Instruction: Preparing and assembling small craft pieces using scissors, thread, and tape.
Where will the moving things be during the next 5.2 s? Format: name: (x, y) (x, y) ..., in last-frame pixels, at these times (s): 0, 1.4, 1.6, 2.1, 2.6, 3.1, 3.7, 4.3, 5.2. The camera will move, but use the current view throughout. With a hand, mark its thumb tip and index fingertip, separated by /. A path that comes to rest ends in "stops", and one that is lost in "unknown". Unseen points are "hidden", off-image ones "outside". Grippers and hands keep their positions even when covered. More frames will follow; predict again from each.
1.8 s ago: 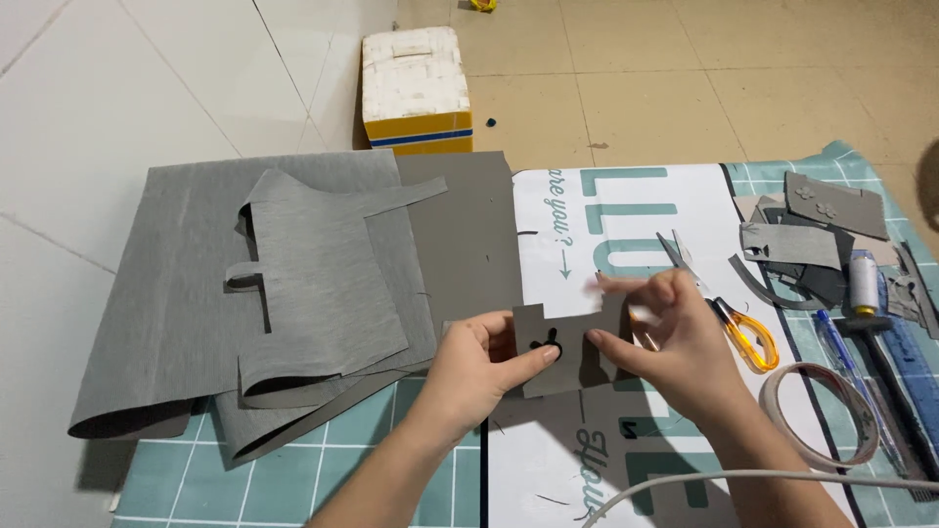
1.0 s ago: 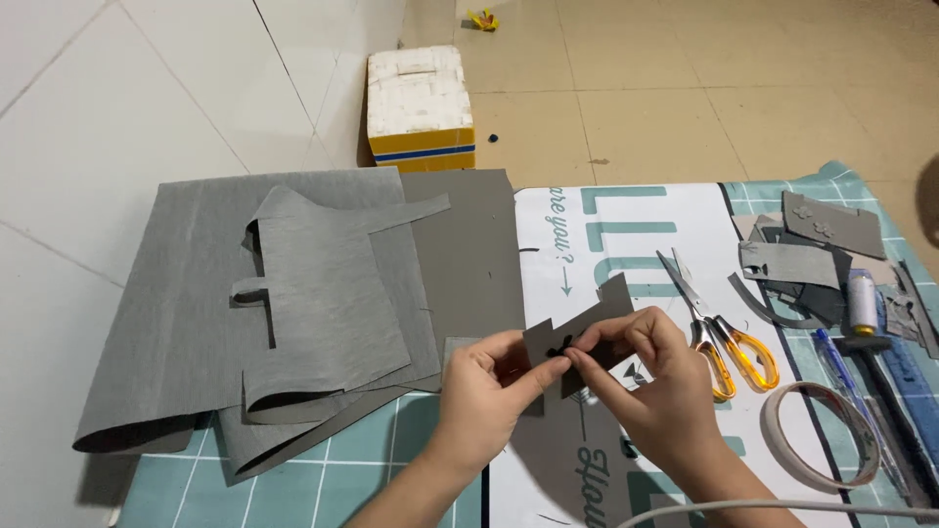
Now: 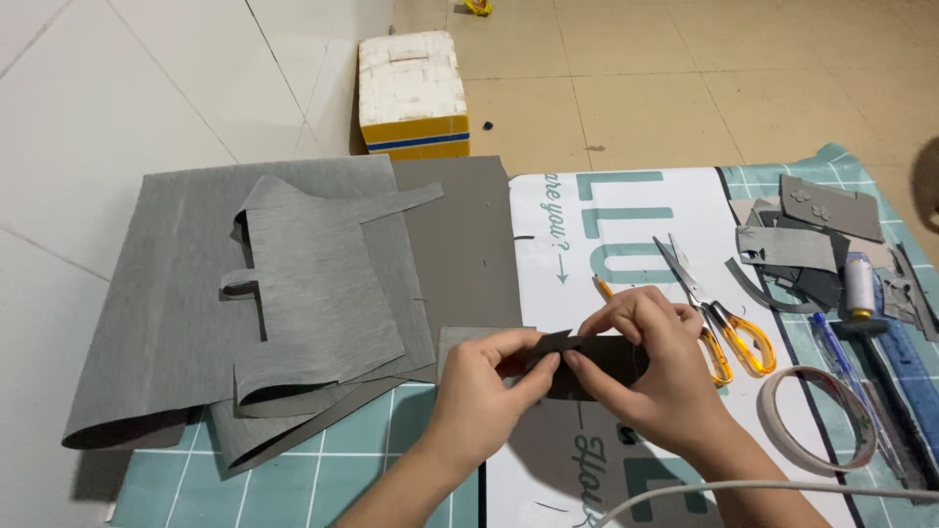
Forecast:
gray notched leather piece with black bunny: (587, 362) (577, 345) (580, 349) (583, 343) (569, 330) (587, 345) (599, 350) (597, 352) (604, 375)
sewing needle with thread: hidden (575, 342) (568, 339) (567, 348) (826, 249) (683, 265) hidden hidden hidden
left hand: (549, 369)/(563, 348) (542, 359)/(548, 349) (547, 358)/(549, 350) (549, 353)/(556, 352) (527, 339)/(531, 335) (536, 349)/(543, 335) (559, 362)/(560, 372) (550, 361)/(555, 346) (546, 370)/(547, 358)
right hand: (572, 364)/(605, 350) (587, 354)/(583, 359) (589, 351)/(580, 357) (571, 367)/(565, 351) (822, 270)/(806, 264) (694, 289)/(671, 296) (589, 364)/(656, 315) (598, 365)/(668, 309) (706, 301)/(699, 294)

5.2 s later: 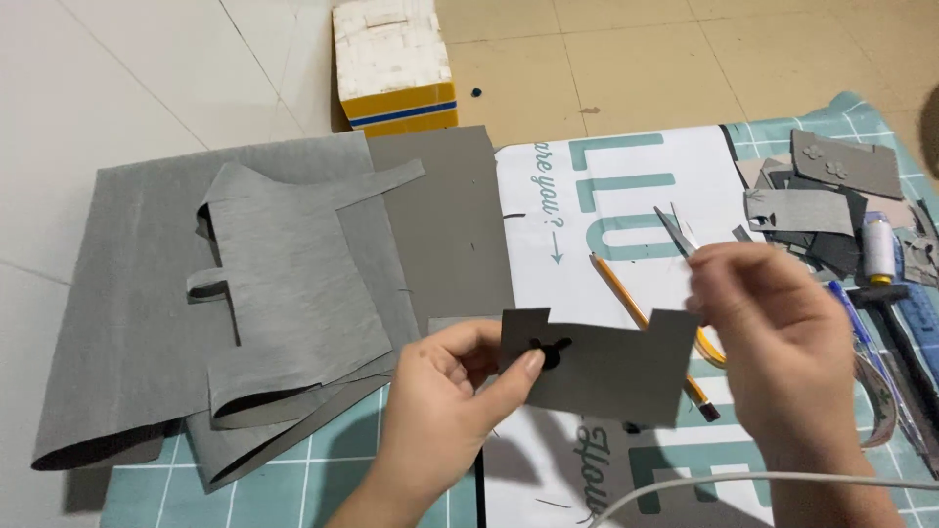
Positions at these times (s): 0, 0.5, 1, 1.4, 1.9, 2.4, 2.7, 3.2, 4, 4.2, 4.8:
gray notched leather piece with black bunny: (599, 370) (563, 342) (575, 359) (577, 361) (574, 358) (562, 345) (563, 346) (566, 351) (566, 353) (570, 352) (583, 362)
left hand: (535, 368)/(537, 353) (521, 352)/(522, 341) (540, 367)/(543, 347) (539, 367)/(544, 346) (547, 365)/(549, 348) (529, 348)/(530, 338) (531, 349)/(532, 338) (533, 357)/(535, 344) (537, 356)/(537, 341) (541, 365)/(546, 345) (544, 401)/(562, 367)
right hand: (710, 281)/(702, 273) (602, 349)/(600, 358) (589, 363)/(583, 367) (584, 365)/(576, 366) (584, 365)/(576, 366) (603, 357)/(597, 334) (585, 366)/(592, 363) (580, 376)/(588, 366) (581, 375)/(590, 367) (584, 376)/(591, 370) (591, 390)/(600, 369)

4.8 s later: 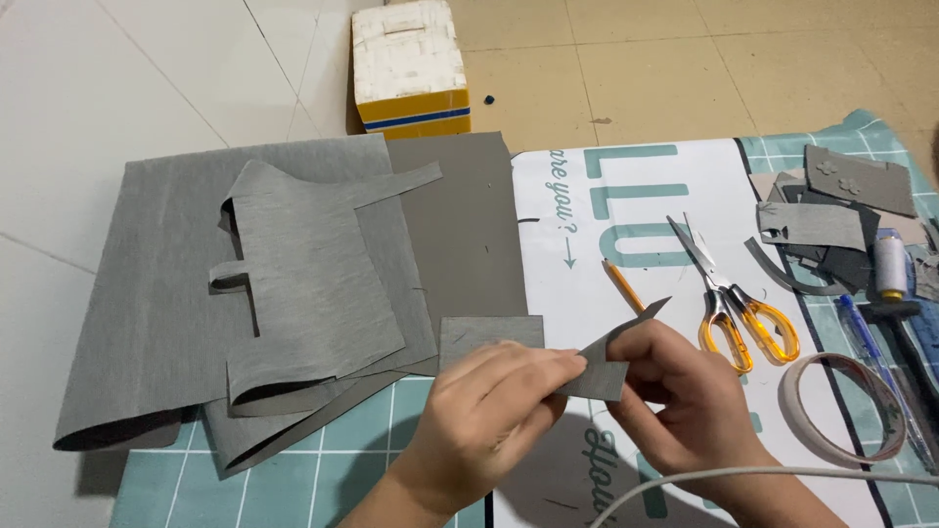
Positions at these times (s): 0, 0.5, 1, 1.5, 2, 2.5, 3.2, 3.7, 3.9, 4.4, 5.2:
gray notched leather piece with black bunny: (596, 364) (578, 326) (590, 341) (591, 360) (584, 350) (587, 345) (566, 328) (579, 342) (579, 342) (569, 339) (581, 344)
left hand: (557, 399)/(576, 365) (543, 357)/(543, 327) (544, 374)/(562, 342) (545, 380)/(573, 352) (546, 359)/(559, 334) (531, 356)/(561, 347) (523, 331)/(538, 313) (535, 351)/(555, 331) (542, 355)/(557, 337) (542, 339)/(549, 327) (555, 358)/(562, 342)
right hand: (602, 393)/(611, 372) (588, 382)/(574, 334) (595, 382)/(571, 370) (602, 388)/(584, 377) (588, 375)/(563, 387) (592, 379)/(559, 377) (589, 358)/(572, 348) (589, 367)/(576, 370) (591, 373)/(578, 368) (579, 369)/(566, 379) (586, 361)/(573, 371)

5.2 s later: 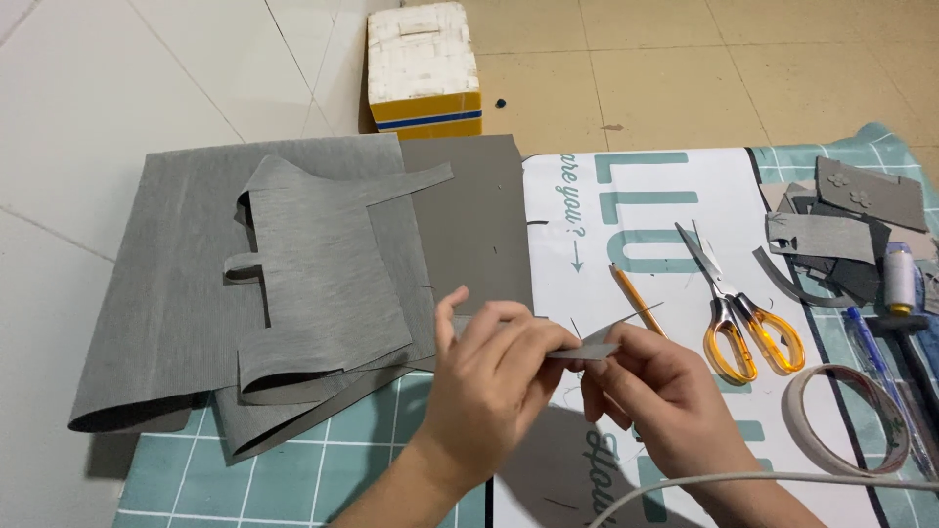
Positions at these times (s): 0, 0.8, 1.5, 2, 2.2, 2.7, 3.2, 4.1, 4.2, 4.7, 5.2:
gray notched leather piece with black bunny: (590, 346) (576, 348) (606, 380) (603, 385) (606, 380) (637, 416) (607, 393) (623, 405) (616, 425) (624, 454) (625, 448)
sewing needle with thread: (577, 331) (630, 321) (685, 310) (598, 371) (598, 372) (599, 374) (599, 375) (657, 375) (664, 375) (629, 430) (625, 416)
left hand: (564, 359)/(572, 343) (533, 334)/(535, 325) (567, 363)/(568, 353) (570, 371)/(571, 359) (567, 367)/(572, 358) (579, 394)/(585, 377) (577, 376)/(579, 363) (585, 404)/(591, 385) (597, 405)/(596, 401) (610, 422)/(608, 427) (600, 433)/(600, 418)
right hand: (595, 363)/(581, 372) (695, 333)/(675, 320) (695, 330)/(677, 318) (618, 388)/(607, 383) (658, 357)/(646, 351) (687, 349)/(683, 340) (628, 392)/(615, 381) (698, 351)/(700, 343) (682, 373)/(687, 371) (657, 404)/(655, 420) (641, 394)/(651, 413)

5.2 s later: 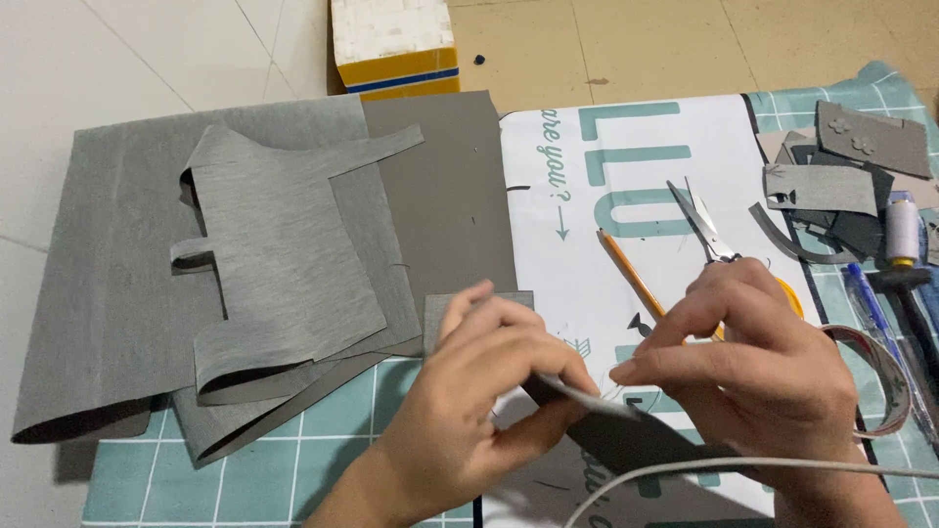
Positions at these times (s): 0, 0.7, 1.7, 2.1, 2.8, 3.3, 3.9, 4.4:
gray notched leather piece with black bunny: (610, 428) (626, 430) (629, 422) (623, 414) (619, 412) (616, 411) (607, 403) (586, 357)
left hand: (584, 414)/(584, 398) (580, 412)/(596, 394) (585, 407)/(596, 391) (575, 398)/(588, 386) (570, 396)/(585, 388) (569, 396)/(582, 385) (569, 389)/(581, 379) (560, 358)/(562, 352)
right hand: (628, 370)/(639, 389) (634, 377)/(641, 387) (635, 395)/(634, 385) (633, 392)/(639, 372) (627, 393)/(630, 375) (633, 397)/(629, 382) (625, 389)/(628, 367) (636, 362)/(634, 363)

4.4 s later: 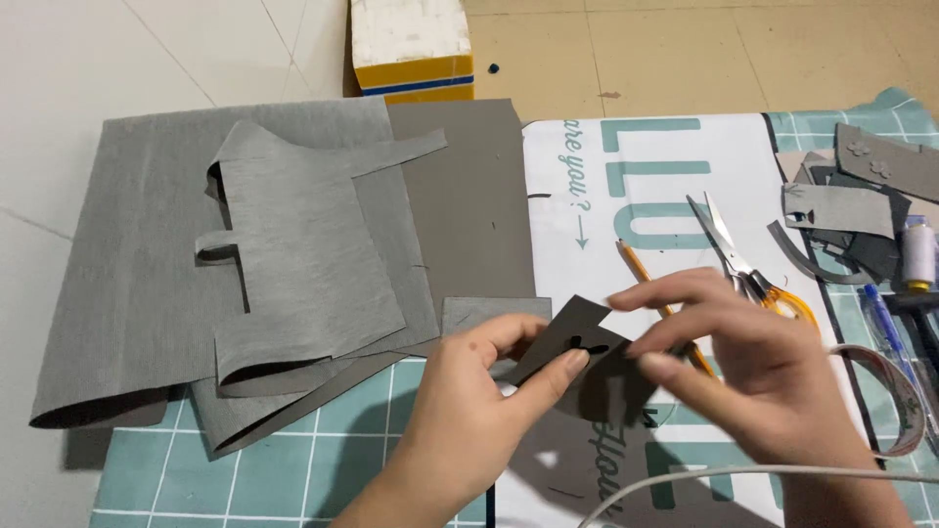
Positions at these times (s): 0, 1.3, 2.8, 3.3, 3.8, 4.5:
gray notched leather piece with black bunny: (599, 367) (526, 355) (573, 384) stops
roll of white tape: (858, 400) (858, 400) (550, 302) (536, 311) (537, 317) (561, 372)
left hand: (573, 366)/(574, 360) (475, 346)/(459, 325) (582, 353)/(589, 341) (579, 368)/(577, 348) (587, 372)/(584, 351) (589, 362)/(572, 312)
right hand: (647, 374)/(646, 374) (665, 314)/(667, 303) (597, 352)/(610, 315) (601, 363)/(604, 323) (598, 368)/(602, 322) (609, 368)/(616, 357)

